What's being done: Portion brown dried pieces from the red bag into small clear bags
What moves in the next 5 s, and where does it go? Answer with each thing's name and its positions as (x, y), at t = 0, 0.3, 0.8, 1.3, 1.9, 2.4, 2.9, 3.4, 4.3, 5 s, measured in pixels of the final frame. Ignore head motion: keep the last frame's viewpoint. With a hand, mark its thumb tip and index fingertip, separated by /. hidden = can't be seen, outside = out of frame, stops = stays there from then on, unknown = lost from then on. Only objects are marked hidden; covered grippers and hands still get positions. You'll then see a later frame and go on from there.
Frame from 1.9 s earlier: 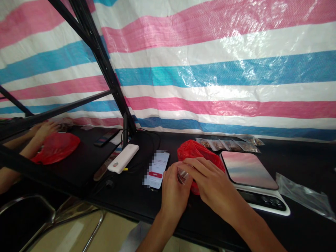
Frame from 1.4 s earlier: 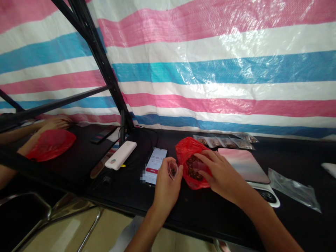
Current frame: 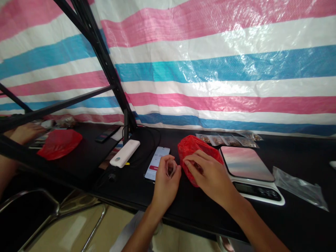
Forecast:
red plastic bag of dried pieces: (197, 155) (197, 155) (197, 155) (197, 155) (195, 159) (201, 156) (197, 158) (201, 160) stops
small clear zip bag: (171, 168) (162, 168) (170, 170) (175, 169) (183, 168) (188, 156) (186, 165) (188, 167) (178, 158) (182, 158)
left hand: (179, 165)/(174, 160) (171, 163)/(165, 158) (179, 167)/(174, 161) (180, 167)/(179, 167) (185, 171)/(185, 166) (188, 160)/(188, 156) (187, 166)/(186, 163) (187, 167)/(186, 165) (182, 157)/(181, 154) (187, 156)/(181, 150)
right hand: (186, 162)/(182, 164) (180, 171)/(179, 170) (177, 167)/(171, 164) (199, 163)/(198, 160) (200, 164)/(197, 158) (201, 162)/(197, 157) (202, 163)/(196, 160) (208, 160)/(199, 154) (209, 168)/(195, 165) (205, 158)/(199, 152)

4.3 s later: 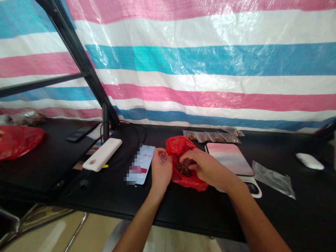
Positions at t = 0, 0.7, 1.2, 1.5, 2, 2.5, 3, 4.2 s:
red plastic bag of dried pieces: (184, 164) (185, 165) (185, 165) (185, 165) (185, 165) (185, 165) (190, 158) (192, 155)
small clear zip bag: (163, 157) (167, 157) (171, 160) (175, 164) (158, 157) (165, 176) (163, 165) (171, 164)
small clear scoop cup: (188, 162) (188, 157) (181, 156) (179, 159) (186, 158) (184, 168) (184, 162) (181, 156)
left hand: (168, 156)/(167, 153) (172, 155)/(166, 149) (178, 159)/(174, 151) (182, 163)/(178, 153) (165, 153)/(160, 147) (174, 173)/(167, 169) (173, 165)/(166, 160) (174, 166)/(170, 149)
right hand: (195, 166)/(181, 163) (190, 157)/(184, 151) (185, 159)/(174, 150) (188, 163)/(168, 153) (193, 160)/(178, 157) (188, 173)/(179, 169) (184, 166)/(177, 160) (185, 157)/(177, 150)

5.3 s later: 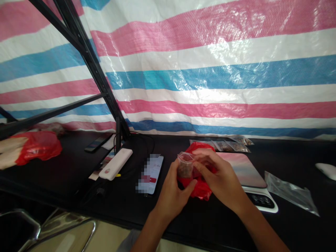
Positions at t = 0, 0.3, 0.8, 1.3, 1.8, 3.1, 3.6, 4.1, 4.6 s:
small clear zip bag: (185, 167) (238, 161) (239, 170) (239, 170) (237, 168) (191, 166) (193, 168) (227, 159) (240, 166)
left hand: (193, 180)/(184, 158) (197, 196)/(199, 175) (189, 178)/(189, 170) (201, 188)/(209, 187) (210, 192)/(219, 193) (211, 214)/(217, 217) (209, 213)/(215, 216) (210, 213)/(218, 216) (204, 216)/(215, 218)
right hand: (194, 161)/(192, 155) (238, 145)/(241, 132) (248, 147)/(243, 141) (264, 148)/(255, 146) (241, 157)/(237, 151) (193, 168)/(186, 164) (195, 169)/(190, 169) (223, 156)/(218, 151) (255, 163)/(241, 151)

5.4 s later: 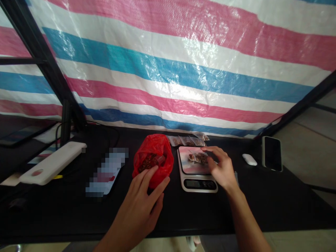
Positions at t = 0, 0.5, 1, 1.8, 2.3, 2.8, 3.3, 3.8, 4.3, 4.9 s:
small clear zip bag: (197, 159) (197, 157) (157, 168) (162, 180) (162, 178) (161, 178) (161, 179) (164, 179) (193, 155) (208, 142)
left hand: (156, 192)/(169, 178) (166, 200)/(176, 185) (158, 175)/(151, 167) (154, 170)/(157, 169) (155, 167)/(156, 166) (152, 168)/(156, 166) (154, 168)/(156, 166) (161, 172)/(162, 174) (143, 174)/(153, 166) (137, 173)/(146, 173)
right hand: (209, 157)/(201, 151) (198, 157)/(195, 153) (166, 182)/(160, 169) (172, 174)/(175, 183) (170, 169)/(169, 175) (168, 167)/(167, 174) (165, 169)/(164, 172) (163, 172)/(161, 174) (203, 148)/(197, 149) (218, 166)/(213, 160)

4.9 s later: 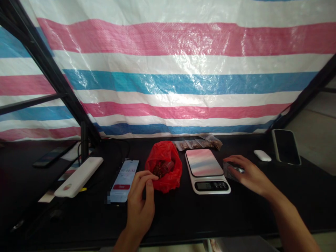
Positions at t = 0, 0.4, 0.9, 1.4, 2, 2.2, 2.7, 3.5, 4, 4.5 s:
red plastic bag of dried pieces: (164, 166) (164, 166) (164, 166) (164, 166) (164, 169) (166, 172) (164, 172) (163, 190) (163, 183) (165, 180)
small clear zip bag: (231, 170) (233, 164) (176, 197) (163, 196) (153, 181) (149, 177) (143, 177) (139, 189) (146, 208) (144, 189)
small clear scoop cup: (170, 166) (170, 166) (170, 166) (170, 166) (169, 173) (172, 171) (175, 169) (168, 185) (175, 173) (181, 168)
left hand: (149, 180)/(158, 179) (158, 182)/(166, 185) (172, 190)/(175, 174) (169, 190)/(172, 188) (160, 178)/(153, 182) (155, 177)/(152, 176) (152, 178)/(147, 170) (153, 187)/(149, 184) (151, 195)/(147, 196) (150, 187)/(147, 178)
right hand: (227, 165)/(222, 160) (229, 157)/(229, 154) (177, 184)/(171, 183) (172, 186)/(172, 193) (170, 177)/(163, 172) (177, 175)/(167, 170) (178, 171)/(170, 165) (173, 191)/(162, 182) (176, 176)/(173, 171) (186, 173)/(177, 164)

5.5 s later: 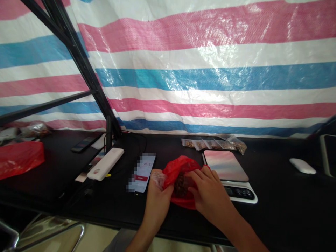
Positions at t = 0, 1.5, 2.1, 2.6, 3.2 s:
small clear zip bag: (160, 180) (172, 178) (173, 181) (172, 181) (167, 188)
small clear scoop cup: (190, 182) (179, 179) (178, 177) (176, 179) (188, 171)
left hand: (174, 182)/(167, 176) (168, 181)/(175, 171) (178, 182)/(178, 174) (174, 183)/(176, 174) (172, 182)/(169, 183)
right hand: (192, 187)/(184, 180) (180, 183)/(175, 172) (191, 188)/(168, 180) (180, 183)/(168, 173) (200, 176)/(180, 165)

